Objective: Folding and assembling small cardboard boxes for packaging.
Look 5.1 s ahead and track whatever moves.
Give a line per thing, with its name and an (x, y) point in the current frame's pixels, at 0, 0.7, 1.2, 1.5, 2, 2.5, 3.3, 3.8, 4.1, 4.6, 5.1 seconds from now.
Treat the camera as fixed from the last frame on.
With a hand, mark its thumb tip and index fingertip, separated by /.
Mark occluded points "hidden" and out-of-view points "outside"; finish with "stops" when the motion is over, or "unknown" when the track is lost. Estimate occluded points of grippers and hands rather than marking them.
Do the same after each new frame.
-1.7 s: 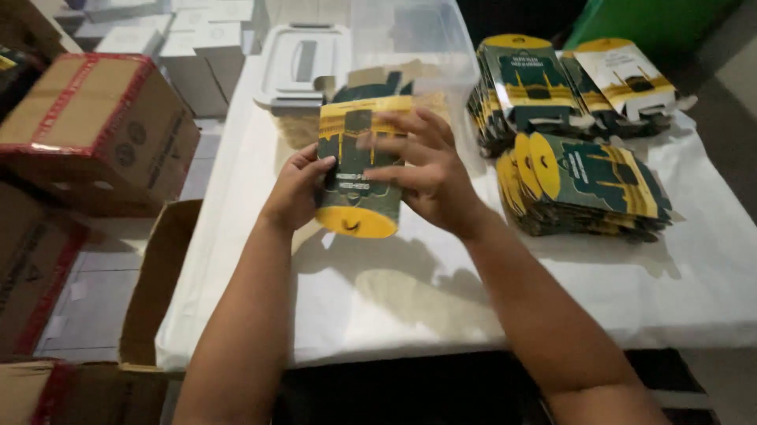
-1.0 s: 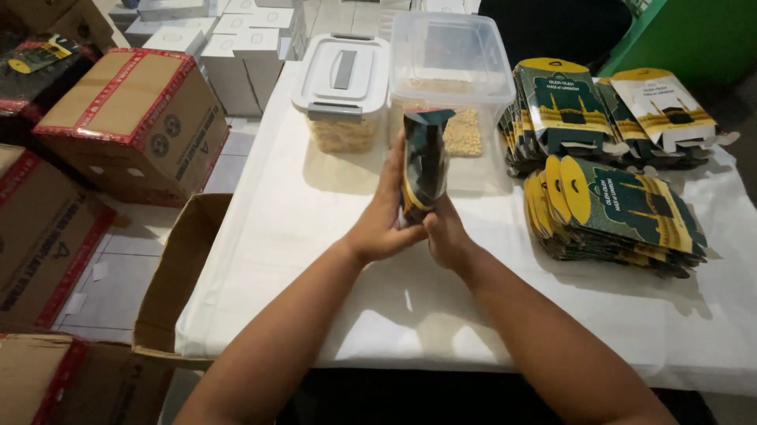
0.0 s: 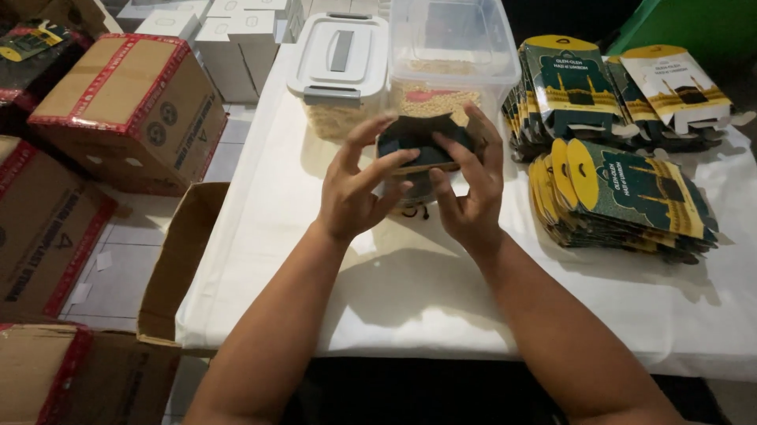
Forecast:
green and yellow cardboard gift box: (422, 161) (411, 161) (417, 169) (416, 169) (418, 158) (417, 160) (405, 162) (432, 150) (429, 153) (427, 157) (426, 159)
left hand: (413, 180)/(417, 153) (386, 154)/(396, 140) (407, 184)/(419, 152) (437, 209)/(431, 162) (425, 192)/(411, 133) (416, 186)/(417, 174) (376, 156)/(352, 99) (423, 188)/(418, 146) (432, 192)/(424, 152) (401, 175)/(407, 148) (399, 176)/(396, 153)
right hand: (434, 167)/(437, 135) (451, 158)/(433, 142) (408, 198)/(453, 149) (431, 194)/(441, 158) (422, 173)/(427, 162) (416, 177)/(418, 170) (414, 183)/(440, 161) (450, 156)/(449, 134) (437, 168)/(429, 154) (484, 159)/(497, 123) (428, 164)/(439, 150)

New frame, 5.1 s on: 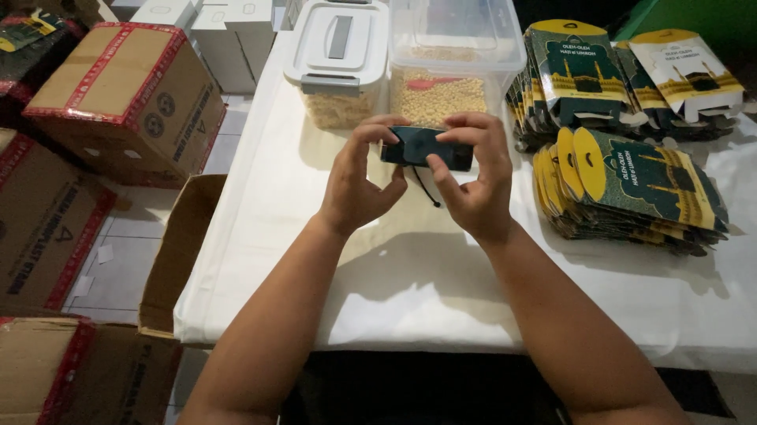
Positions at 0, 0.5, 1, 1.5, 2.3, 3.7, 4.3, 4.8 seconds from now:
left hand: (400, 166)/(396, 142) (421, 169)/(419, 128) (423, 172)/(416, 143) (384, 165)/(416, 152) (392, 169)/(418, 147) (411, 183)/(406, 153) (418, 175)/(413, 156) (407, 170)/(414, 150)
right hand: (430, 153)/(441, 139) (439, 151)/(441, 141) (416, 162)/(437, 160) (408, 176)/(415, 171) (417, 159)/(432, 142) (412, 163)/(426, 158) (423, 155)/(437, 164) (453, 143)/(422, 130)

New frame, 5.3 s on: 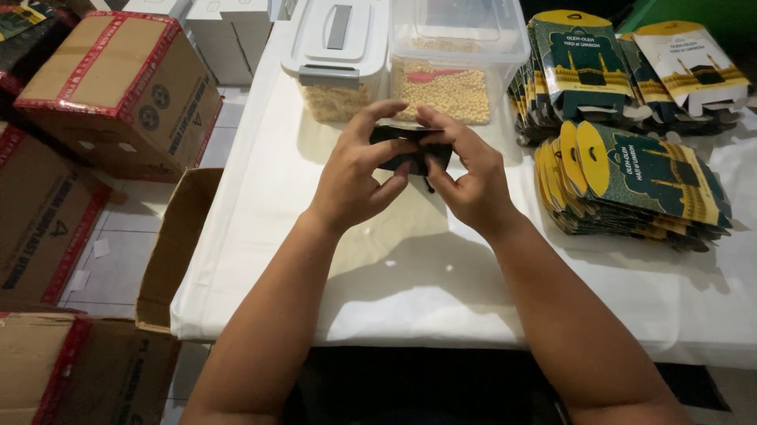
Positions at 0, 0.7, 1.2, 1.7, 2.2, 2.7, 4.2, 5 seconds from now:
green and yellow cardboard gift box: (412, 149) (399, 139) (409, 122) (397, 130) (412, 138) (425, 159) (422, 128) (414, 154)
left hand: (410, 162)/(418, 149) (409, 156)/(404, 144) (390, 133)/(378, 111) (376, 122)/(349, 87) (424, 188)/(404, 123) (420, 201)/(412, 155) (430, 180)/(417, 118) (420, 195)/(398, 141)
right hand: (428, 157)/(420, 143) (405, 168)/(421, 121) (448, 135)/(452, 108) (422, 158)/(447, 103) (448, 173)/(430, 142) (438, 163)/(462, 104) (408, 171)/(451, 97) (413, 186)/(432, 137)

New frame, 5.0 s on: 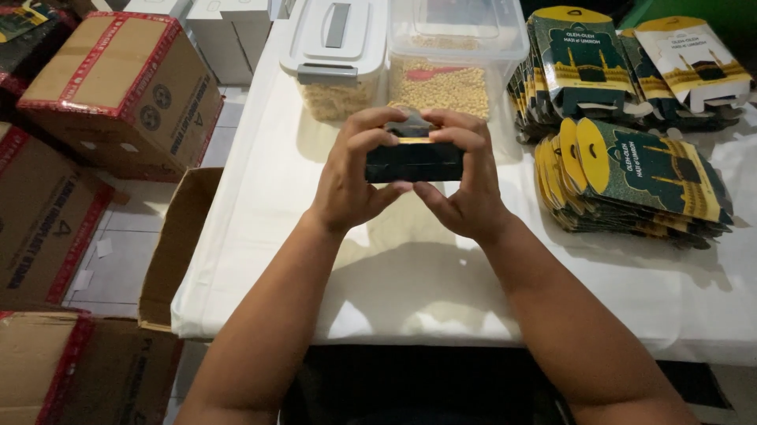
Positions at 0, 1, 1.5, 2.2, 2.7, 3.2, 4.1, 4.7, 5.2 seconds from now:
green and yellow cardboard gift box: (413, 151) (425, 117) (444, 95) (401, 126) (404, 129) (414, 142) (409, 144) (405, 139) (405, 149)
left hand: (419, 192)/(397, 139) (386, 130)/(392, 98) (393, 136)/(334, 76) (423, 172)/(365, 71) (413, 162)/(373, 79) (422, 178)/(403, 92) (385, 142)/(390, 97) (378, 130)/(385, 98) (407, 148)/(383, 145)
right hand: (412, 183)/(431, 134) (429, 137)/(501, 77) (454, 116)/(500, 80) (447, 137)/(427, 126) (466, 118)/(463, 117) (467, 140)/(439, 123) (426, 143)/(452, 102) (417, 152)/(437, 107) (400, 159)/(417, 120)

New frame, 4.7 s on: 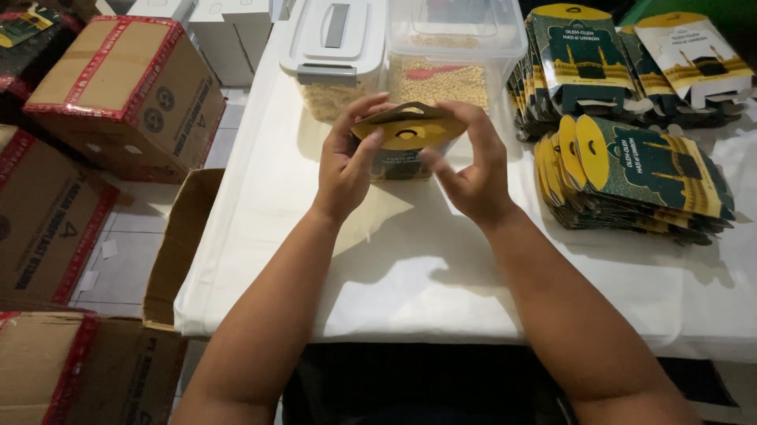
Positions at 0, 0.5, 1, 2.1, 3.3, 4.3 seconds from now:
left hand: (379, 130)/(386, 98) (408, 148)/(384, 146) (403, 137)/(385, 138) (398, 156)/(344, 86) (152, 180)/(147, 170) (414, 170)/(414, 152)
right hand: (418, 151)/(438, 107) (402, 159)/(418, 120) (448, 129)/(443, 114) (409, 162)/(432, 124) (396, 209)/(387, 189) (641, 200)/(655, 168)

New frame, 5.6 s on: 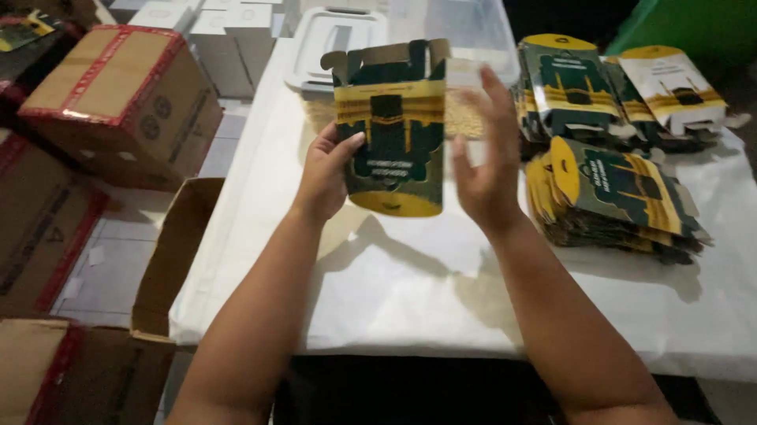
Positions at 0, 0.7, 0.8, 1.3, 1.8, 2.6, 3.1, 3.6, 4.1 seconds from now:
green and yellow cardboard gift box: (392, 130) (412, 142) (407, 141) (423, 155) (416, 161) (420, 156) stops
left hand: (359, 138)/(361, 121) (431, 211)/(392, 107) (418, 195)/(373, 109) (430, 200)/(363, 109) (397, 166)/(408, 152) (420, 196)/(425, 162) (410, 182)/(403, 142) (412, 182)/(417, 180) (391, 164)/(365, 99)
right hand: (462, 131)/(461, 94) (431, 198)/(408, 140) (430, 189)/(433, 118) (438, 162)/(438, 131) (442, 166)/(436, 144) (416, 188)/(450, 153) (424, 182)/(424, 167) (420, 182)/(422, 176) (404, 189)/(450, 165)

